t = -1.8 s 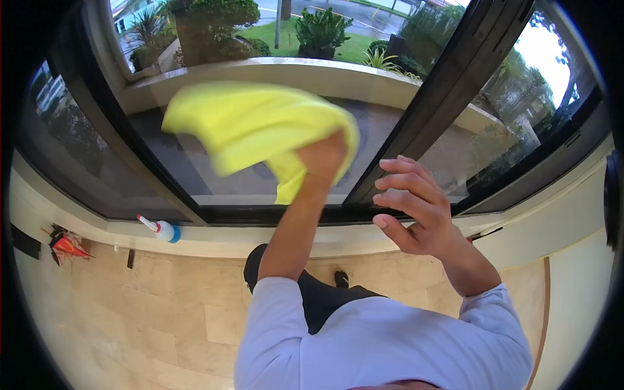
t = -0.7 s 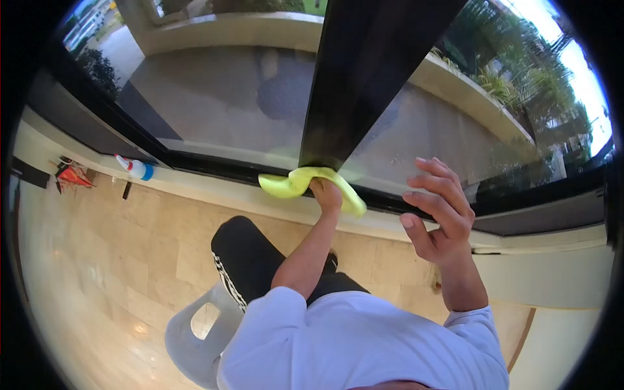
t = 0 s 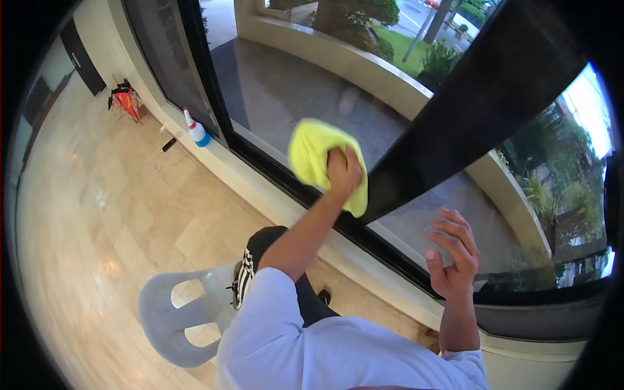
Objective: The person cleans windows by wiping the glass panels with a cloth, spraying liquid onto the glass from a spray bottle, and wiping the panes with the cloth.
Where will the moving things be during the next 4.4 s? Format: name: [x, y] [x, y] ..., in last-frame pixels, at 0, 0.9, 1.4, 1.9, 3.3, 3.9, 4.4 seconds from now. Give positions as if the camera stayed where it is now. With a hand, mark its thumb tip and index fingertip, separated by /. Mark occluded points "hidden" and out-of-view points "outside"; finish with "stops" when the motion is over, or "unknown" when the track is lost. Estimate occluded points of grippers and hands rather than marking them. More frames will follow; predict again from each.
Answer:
yellow cleaning cloth: [322, 158] [256, 159] [412, 303] hidden hidden hidden hidden
left hand: [342, 144]/[330, 137] [254, 129]/[249, 127] [315, 282]/[317, 271] unknown
right hand: [424, 245]/[431, 234] [329, 222]/[337, 212] [406, 304]/[393, 295] unknown

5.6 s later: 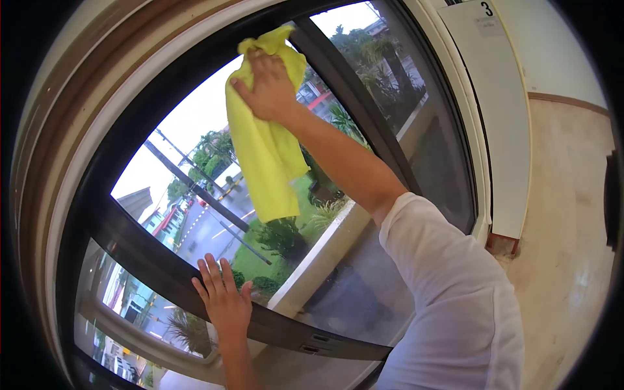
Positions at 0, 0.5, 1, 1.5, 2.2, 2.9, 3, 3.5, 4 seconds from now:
yellow cleaning cloth: [265, 132] [293, 114] [266, 179] [318, 146] [212, 233] [324, 231] [327, 209] [353, 179] [306, 227]
left hand: [246, 280]/[220, 259] [238, 296]/[219, 275] [279, 235]/[243, 205] [280, 281]/[242, 261] [254, 336]/[204, 321] [290, 340]/[256, 323] [295, 338]/[261, 321] [309, 351]/[279, 332] [314, 359]/[285, 339]
right hand: [233, 79]/[252, 47] [255, 56]/[281, 27] [241, 147]/[240, 116] [283, 103]/[310, 83] [198, 257]/[187, 224] [308, 238]/[304, 203] [313, 192]/[318, 160] [324, 142]/[342, 113] [282, 270]/[278, 238]

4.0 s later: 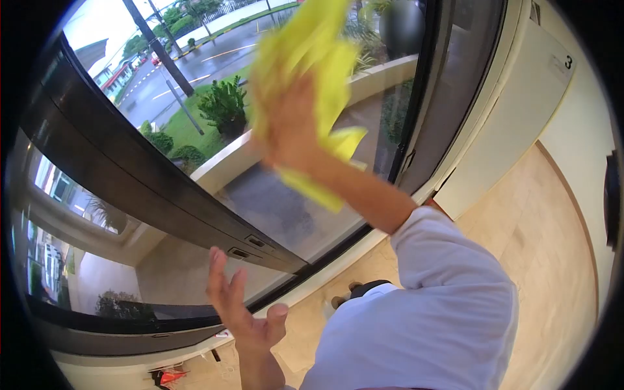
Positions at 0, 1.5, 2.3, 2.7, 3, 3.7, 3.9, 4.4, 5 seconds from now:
yellow cleaning cloth: [310, 88] [344, 157] [315, 228] [302, 227] [308, 223] [342, 206] [338, 215] [358, 192] [362, 179]
left hand: [277, 302]/[232, 261] [329, 275]/[309, 265] [334, 274]/[321, 266] [333, 281]/[321, 276] [330, 286]/[318, 280] [335, 278]/[313, 280] [341, 276]/[322, 273] [331, 288]/[313, 283] [329, 289]/[311, 283]
right hand: [245, 139]/[260, 88] [378, 130]/[402, 112] [299, 237]/[295, 222] [286, 229]/[286, 216] [289, 221]/[291, 204] [335, 194]/[355, 172] [322, 207]/[341, 185] [352, 171]/[378, 156] [372, 154]/[393, 147]

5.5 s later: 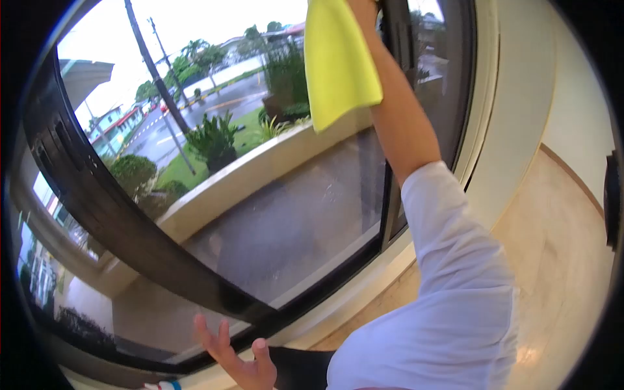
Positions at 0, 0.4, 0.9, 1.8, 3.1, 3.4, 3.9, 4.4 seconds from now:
yellow cleaning cloth: [339, 63] [325, 176] [343, 194] [250, 218] [252, 221] [270, 209] [221, 267] [231, 230]
left hand: [258, 339]/[221, 319] [298, 318]/[261, 296] [299, 328]/[267, 309] [281, 347]/[249, 329] [277, 371]/[241, 358] [267, 380]/[236, 369] [290, 271]/[269, 259] [230, 199]/[200, 177]
right hand: outside [292, 187]/[303, 139] [335, 149]/[367, 128] [262, 239]/[247, 202] [222, 226]/[212, 197] [241, 224]/[232, 208] [244, 279]/[230, 271] [296, 262]/[274, 243]

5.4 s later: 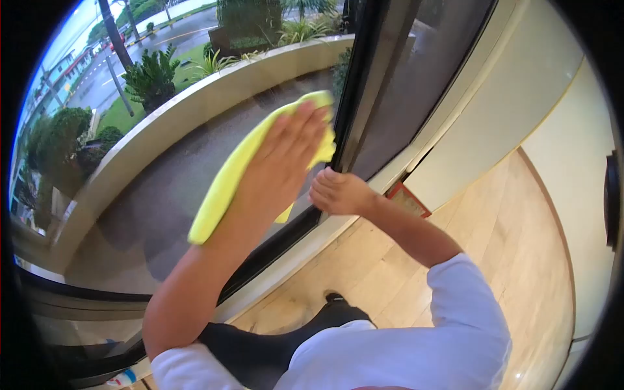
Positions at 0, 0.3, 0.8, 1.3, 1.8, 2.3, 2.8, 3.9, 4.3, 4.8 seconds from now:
yellow cleaning cloth: [258, 161] [281, 114] [265, 185] [274, 234] [218, 285] [225, 265] [164, 264] [333, 152] [371, 231] [376, 267]
left hand: [304, 153]/[312, 113] [313, 105]/[324, 60] [288, 184]/[290, 152] [290, 224]/[293, 206] [216, 255]/[199, 264] [211, 250]/[194, 247] [167, 254]/[147, 265] [330, 175]/[319, 149] [390, 311]/[363, 298] outside
right hand: [314, 192]/[319, 189] [308, 231]/[311, 210] [327, 265]/[327, 240] [303, 300]/[293, 284] [275, 313]/[259, 305] [265, 349]/[245, 336] [298, 336]/[284, 327] [428, 236]/[431, 207] [361, 254]/[354, 230] [389, 265]/[386, 257]

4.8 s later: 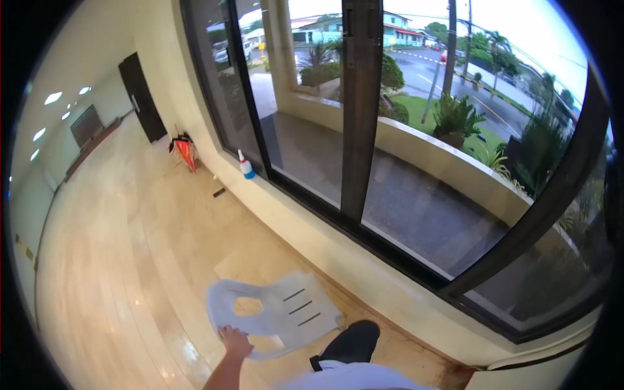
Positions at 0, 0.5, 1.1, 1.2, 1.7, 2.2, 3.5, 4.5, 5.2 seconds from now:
yellow cleaning cloth: [418, 352] [388, 370] [379, 312] [400, 244] [418, 117] [420, 113] [425, 222] [353, 242] [338, 248]
white and blue spray bottle: [246, 167] [246, 167] [246, 167] [246, 167] [246, 167] [246, 167] [246, 167] [247, 168] [294, 267]
white plastic chair: [273, 314] [278, 311] [283, 314] [294, 307] stops
dark-framed sliding window panel: [297, 83] [297, 83] [297, 83] [297, 83] [291, 37] [296, 26] [262, 102] stops
dark-framed sliding window panel: [468, 122] [468, 122] [468, 122] [468, 122] [482, 95] [480, 88] [496, 199] stops
left hand: [254, 342]/[242, 332] [213, 307]/[209, 305] [220, 310]/[210, 295] [237, 275]/[230, 258] [347, 39]/[356, 20] [330, 39]/[353, 24] [265, 146]/[261, 141] [243, 157]/[242, 155] [295, 261]/[292, 254]
right hand: [415, 368]/[421, 364] [384, 379]/[387, 378] [395, 205]/[410, 193] [375, 126]/[394, 115] [389, 46]/[379, 33] [381, 41]/[375, 39] [401, 188]/[409, 180] [329, 236]/[327, 229] [311, 274]/[313, 246]

